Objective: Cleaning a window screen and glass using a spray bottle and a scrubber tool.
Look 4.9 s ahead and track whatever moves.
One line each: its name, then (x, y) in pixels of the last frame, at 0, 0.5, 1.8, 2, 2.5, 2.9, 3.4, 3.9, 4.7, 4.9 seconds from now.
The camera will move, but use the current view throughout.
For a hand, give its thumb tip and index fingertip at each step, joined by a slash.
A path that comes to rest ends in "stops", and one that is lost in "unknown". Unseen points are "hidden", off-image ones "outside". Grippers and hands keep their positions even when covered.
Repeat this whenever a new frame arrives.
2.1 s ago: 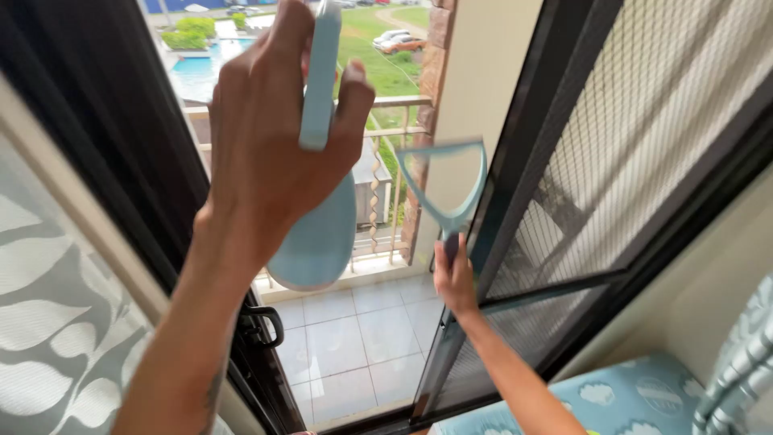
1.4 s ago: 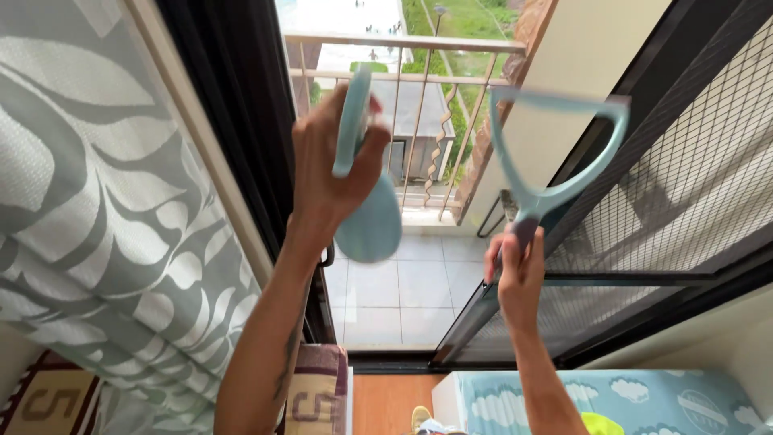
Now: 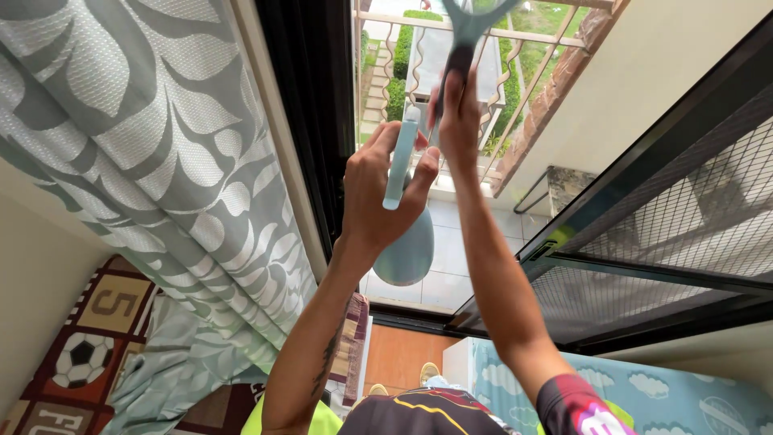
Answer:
light blue spray bottle: (402, 211) (411, 249) (421, 267) (428, 266) (427, 265) (428, 268) (451, 263) (457, 259) (501, 197) (523, 201)
light blue squeegee scrubber with gray handle: (466, 30) (432, 219) (465, 227) (578, 81) (569, 60) (483, 233) (504, 198) (530, 157) outside (731, 155)
left hand: (432, 153)/(418, 146) (439, 202)/(430, 190) (446, 226)/(434, 208) (455, 227)/(441, 207) (463, 231)/(446, 218) (460, 231)/(444, 219) (485, 228)/(470, 218) (493, 222)/(478, 210) (533, 159)/(518, 164) (571, 165)/(549, 161)
right hand: (453, 74)/(439, 85) (419, 253)/(424, 236) (460, 248)/(449, 253) (559, 124)/(527, 137) (550, 99)/(530, 112) (479, 254)/(469, 250) (650, 12)/(622, 36) (520, 183)/(504, 184) (758, 189)/(686, 175) (701, 205)/(645, 195)

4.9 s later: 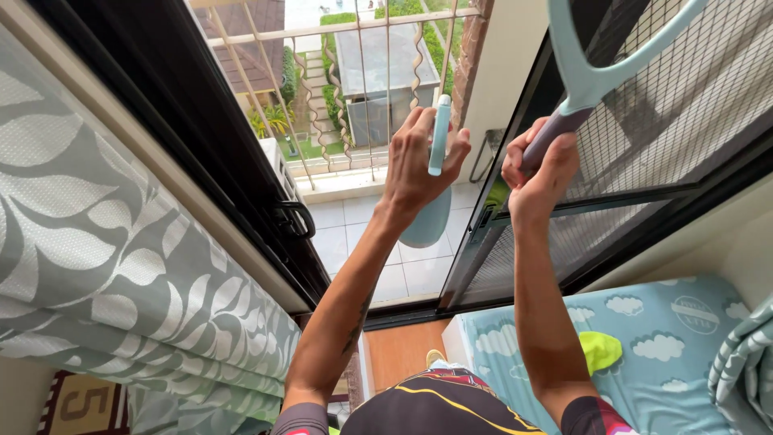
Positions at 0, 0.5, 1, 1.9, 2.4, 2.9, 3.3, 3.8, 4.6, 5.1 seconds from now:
light blue spray bottle: (432, 179) (355, 187) (323, 232) (343, 240) (342, 242) (338, 251) (302, 266) (296, 271) (277, 287) (286, 289)
light blue squeegee scrubber with gray handle: (586, 85) (503, 6) (425, 3) (475, 41) (467, 90) (432, 212) (322, 11) (372, 205) (269, 33) (349, 205)
left hand: (462, 133)/(444, 135) (366, 139)/(351, 135) (327, 187)/(316, 181) (352, 194)/(344, 189) (354, 195)/(344, 187) (349, 205)/(339, 198) (309, 220)/(298, 213) (305, 226)/(295, 221) (280, 240)/(266, 233) (289, 242)/(277, 236)
right hand: (574, 137)/(535, 141) (496, 58)/(484, 75) (423, 48)/(412, 71) (467, 80)/(450, 101) (463, 119)/(450, 141) (435, 234)/(423, 236) outside/(314, 5) (376, 226)/(372, 216) (279, 104)/(282, 72) (351, 229)/(349, 233)

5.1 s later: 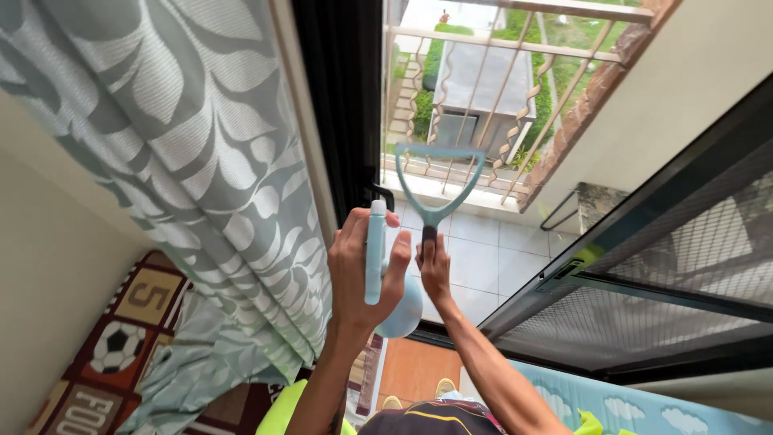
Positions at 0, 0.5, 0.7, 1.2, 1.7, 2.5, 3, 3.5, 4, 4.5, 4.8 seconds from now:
light blue spray bottle: (385, 275) (408, 268) (404, 268) (403, 272) (386, 276) (456, 245) (446, 262) (370, 304) (374, 308) (410, 300) (420, 304)
light blue squeegee scrubber with gray handle: (431, 215) (530, 43) (497, 103) (475, 189) (451, 71) (535, 316) (546, 226) (456, 62) (411, 233) (532, 83) (464, 222)
left hand: (404, 234)/(392, 225) (428, 232)/(419, 220) (425, 234)/(415, 221) (424, 236)/(413, 225) (411, 237)/(398, 227) (484, 204)/(468, 203) (472, 222)/(457, 215) (385, 262)/(372, 259) (390, 268)/(378, 263) (431, 264)/(419, 255) (445, 270)/(434, 258)
right hand: (426, 238)/(421, 241) (555, 21)/(526, 41) (483, 137)/(496, 119) (472, 216)/(460, 222) (431, 119)/(452, 96) (533, 347)/(519, 352) (537, 255)/(520, 261) (451, 86)/(435, 82) (410, 257)/(404, 258) (545, 81)/(523, 91) (461, 243)/(452, 245)

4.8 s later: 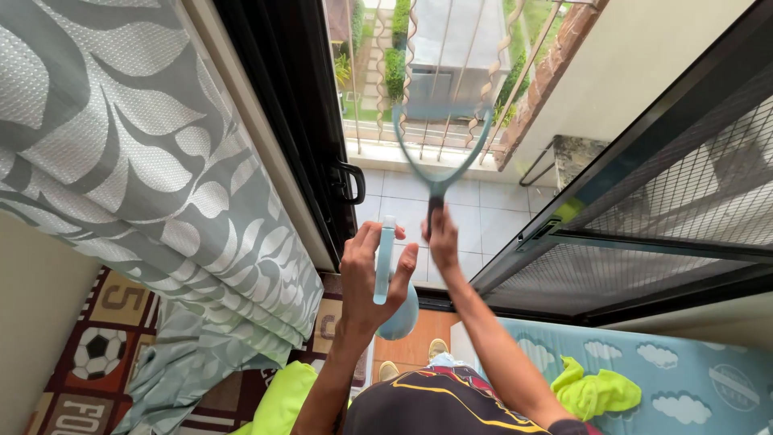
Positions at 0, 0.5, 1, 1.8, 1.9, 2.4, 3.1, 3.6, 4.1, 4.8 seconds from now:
light blue spray bottle: (389, 284) (402, 284) (418, 279) (427, 282) (426, 282) (432, 284) (428, 280) (422, 279) (387, 289) (380, 299)
light blue squeegee scrubber with gray handle: (437, 186) (571, 33) (494, 170) (641, 21) (627, 32) (493, 225) (557, 150) (519, 155) (506, 7) (448, 19)
left hand: (411, 245)/(399, 234) (423, 249)/(412, 238) (443, 246)/(433, 234) (453, 248)/(444, 235) (454, 247)/(444, 235) (463, 256)/(454, 242) (459, 253)/(450, 236) (455, 257)/(444, 240) (412, 256)/(398, 244) (402, 261)/(389, 250)
right hand: (436, 209)/(427, 211) (556, 80)/(526, 96) (488, 190)/(476, 206) outside/(634, 44) (640, 39)/(598, 66) (495, 242)/(481, 256) (549, 177)/(527, 186) (516, 184)/(498, 196) (489, 68)/(469, 88) (443, 74)/(421, 74)

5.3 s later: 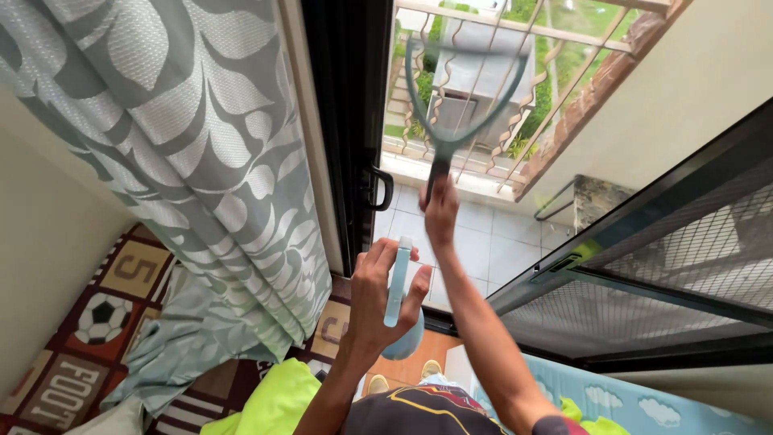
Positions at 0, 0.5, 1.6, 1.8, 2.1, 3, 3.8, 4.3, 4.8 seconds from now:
light blue spray bottle: (400, 303) (398, 300) (420, 304) (427, 305) (426, 301) (441, 304) (457, 303) (464, 298) (464, 297)
light blue squeegee scrubber with gray handle: (444, 145) (478, 73) (535, 105) (542, 67) (472, 163) (601, 110) (570, 196) (610, 168) (513, 257)
left hand: (425, 269)/(412, 255) (425, 269)/(412, 254) (445, 276)/(434, 261) (456, 277)/(444, 261) (451, 273)/(439, 258) (471, 279)/(460, 262) (485, 283)/(477, 266) (495, 278)/(487, 262) (496, 278)/(487, 259)
right hand: (441, 177)/(428, 183) (471, 121)/(451, 128) (520, 148)/(496, 151) (575, 45)/(538, 65) (466, 185)/(453, 192) (631, 106)/(589, 120) (566, 221)/(536, 232) (604, 190)/(574, 200) (515, 281)/(501, 293)

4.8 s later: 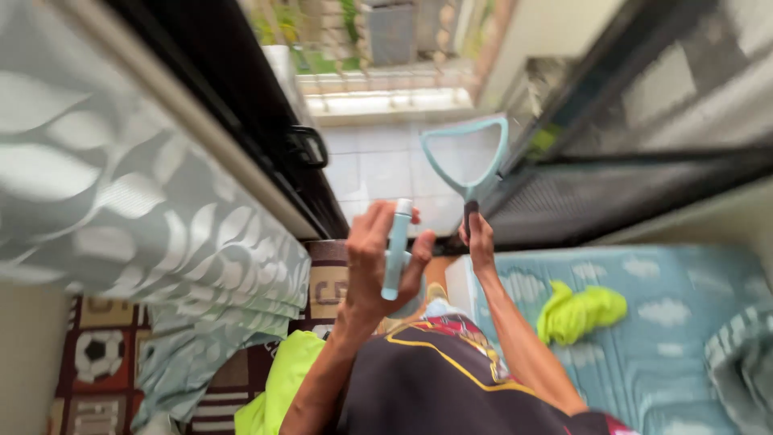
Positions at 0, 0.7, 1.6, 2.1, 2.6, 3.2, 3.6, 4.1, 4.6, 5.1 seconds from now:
light blue spray bottle: (399, 262) (314, 296) (330, 290) (333, 291) (338, 290) (353, 284) (374, 276) (379, 269) (380, 271) (379, 246)
light blue squeegee scrubber with gray handle: (469, 190) (351, 54) (372, 128) (410, 179) (402, 156) (450, 158) (485, 94) (451, 218) (539, 24) (468, 193)
left hand: (426, 233)/(413, 215) (327, 258)/(311, 251) (348, 255)/(330, 244) (347, 251)/(332, 245) (350, 253)/(340, 245) (368, 246)/(357, 237) (394, 244)/(382, 233) (398, 239)/(388, 226) (401, 239)/(388, 226) (404, 217)/(390, 200)
right hand: (476, 213)/(466, 229) (357, 103)/(362, 75) (387, 155)/(384, 159) (418, 204)/(417, 211) (406, 177)/(396, 187) (455, 185)/(440, 194) (483, 126)/(468, 134) (455, 242)/(446, 255) (526, 61)/(510, 73) (471, 221)/(462, 232)

